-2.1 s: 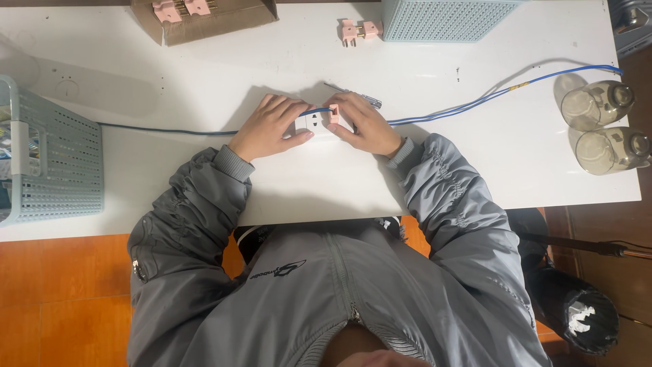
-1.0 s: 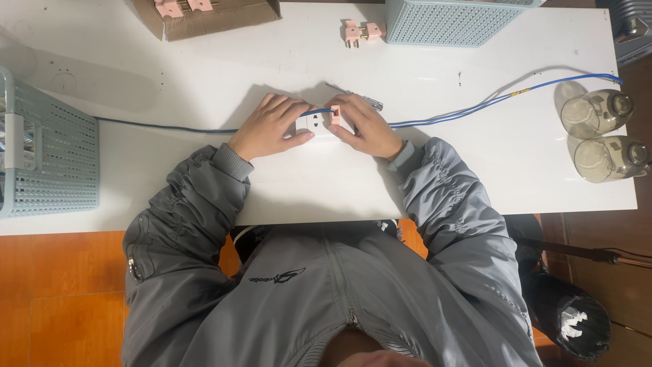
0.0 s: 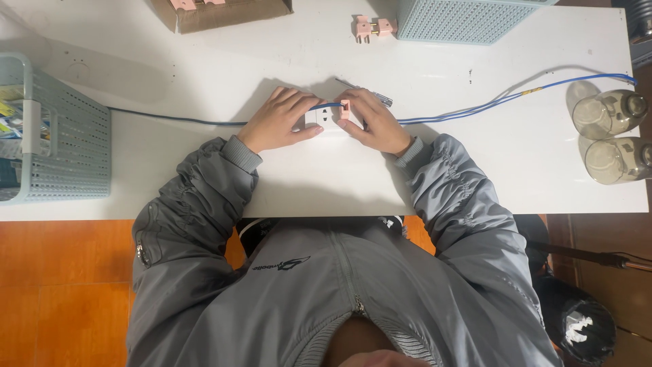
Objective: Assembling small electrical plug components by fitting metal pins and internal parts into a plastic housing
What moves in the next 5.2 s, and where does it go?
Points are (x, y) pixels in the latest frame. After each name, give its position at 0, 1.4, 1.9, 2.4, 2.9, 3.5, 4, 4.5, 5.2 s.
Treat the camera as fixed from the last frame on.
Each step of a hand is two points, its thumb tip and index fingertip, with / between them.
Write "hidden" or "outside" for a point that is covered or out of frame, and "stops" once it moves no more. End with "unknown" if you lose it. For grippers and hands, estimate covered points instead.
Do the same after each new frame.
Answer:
white socket box: (329, 116) (332, 121) (344, 105) (377, 56) (381, 59) stops
pink plug on blue cable: (345, 108) (347, 104) (311, 74) (313, 74) (316, 81) (332, 105) (326, 107) stops
small clear-handled screwdriver: (370, 93) (370, 93) (370, 93) (370, 93) (373, 72) (358, 94) (339, 102) (340, 98) (341, 92)
left hand: (322, 131)/(322, 103) (325, 129)/(314, 107) (277, 79)/(278, 79) (277, 74)/(286, 76) (271, 88)/(294, 83) (285, 102)/(306, 100) (327, 113)/(326, 104) (333, 118)/(327, 110) (335, 118)/(324, 111)
right hand: (338, 122)/(336, 104) (337, 113)/(336, 93) (344, 127)/(345, 82) (374, 79)/(388, 33) (378, 80)/(379, 76) (334, 106)/(344, 108) (335, 111)/(333, 93) unknown

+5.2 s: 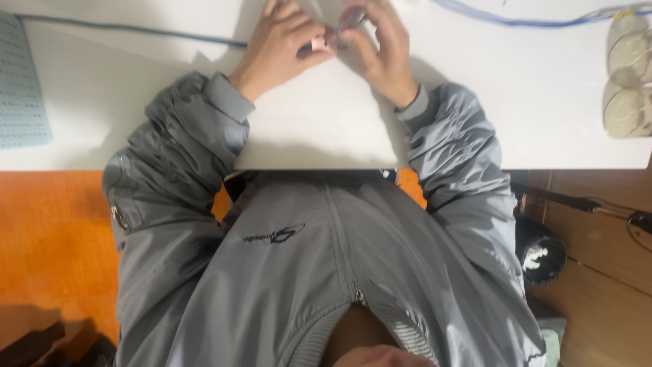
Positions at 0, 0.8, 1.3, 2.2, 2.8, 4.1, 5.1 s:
small clear-handled screwdriver: (348, 22) (385, 10) (398, 48) (396, 53) (411, 54) (418, 85) (411, 84)
right hand: (343, 32)/(346, 17) (334, 26)/(325, 5) (341, 33)/(334, 6) (341, 42)/(338, 19) (343, 41)/(338, 17) (342, 40)/(337, 12) (334, 40)/(339, 5)

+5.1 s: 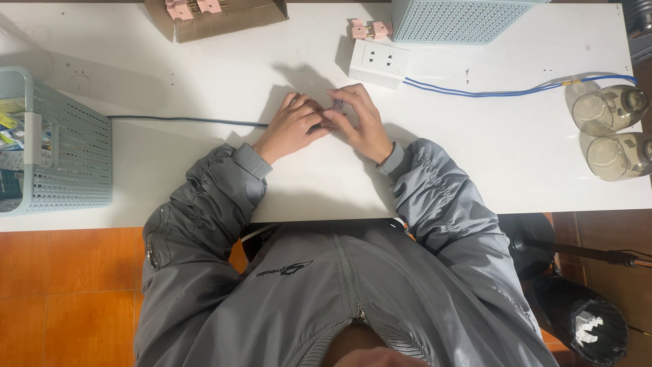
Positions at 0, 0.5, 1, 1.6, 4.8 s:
pink plug on blue cable: (326, 121) (329, 119) (326, 110) (300, 90) (283, 78)
small clear-handled screwdriver: (337, 106) (361, 96) (369, 89) (368, 114) (350, 106)
left hand: (331, 130)/(322, 122) (331, 128)/(333, 113) (320, 111)/(326, 102) (285, 77)/(289, 60) (268, 71)/(272, 59)
right hand: (330, 111)/(330, 87) (356, 97)/(348, 78) (360, 92)/(359, 69) (340, 119)/(336, 116) (295, 10)/outside

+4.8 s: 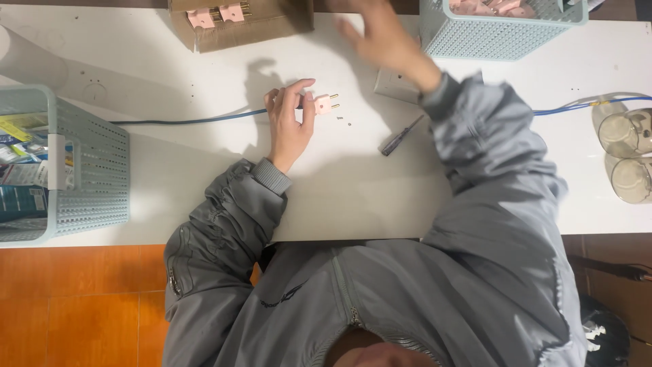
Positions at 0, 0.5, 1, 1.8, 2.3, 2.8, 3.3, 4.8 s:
pink plug on blue cable: (322, 104) (321, 106) (334, 118) (309, 98) (342, 139) (348, 149) stops
small clear-handled screwdriver: (400, 136) (400, 136) (398, 145) (399, 138) (416, 128) (416, 128) (416, 128) (406, 112)
left hand: (307, 97)/(312, 85) (307, 97)/(312, 83) (323, 107)/(329, 96) (293, 87)/(300, 76) (338, 125)/(347, 117) (343, 155)/(351, 134) (349, 156)/(351, 140) (320, 125)/(323, 104)
right hand: (341, 37)/(329, 11) (389, 124)/(380, 114) (381, 131)/(378, 120) (393, 147)/(391, 134) (351, 154)/(357, 122) (350, 157)/(355, 141) (370, 127)/(378, 112) (397, 119)/(400, 111)

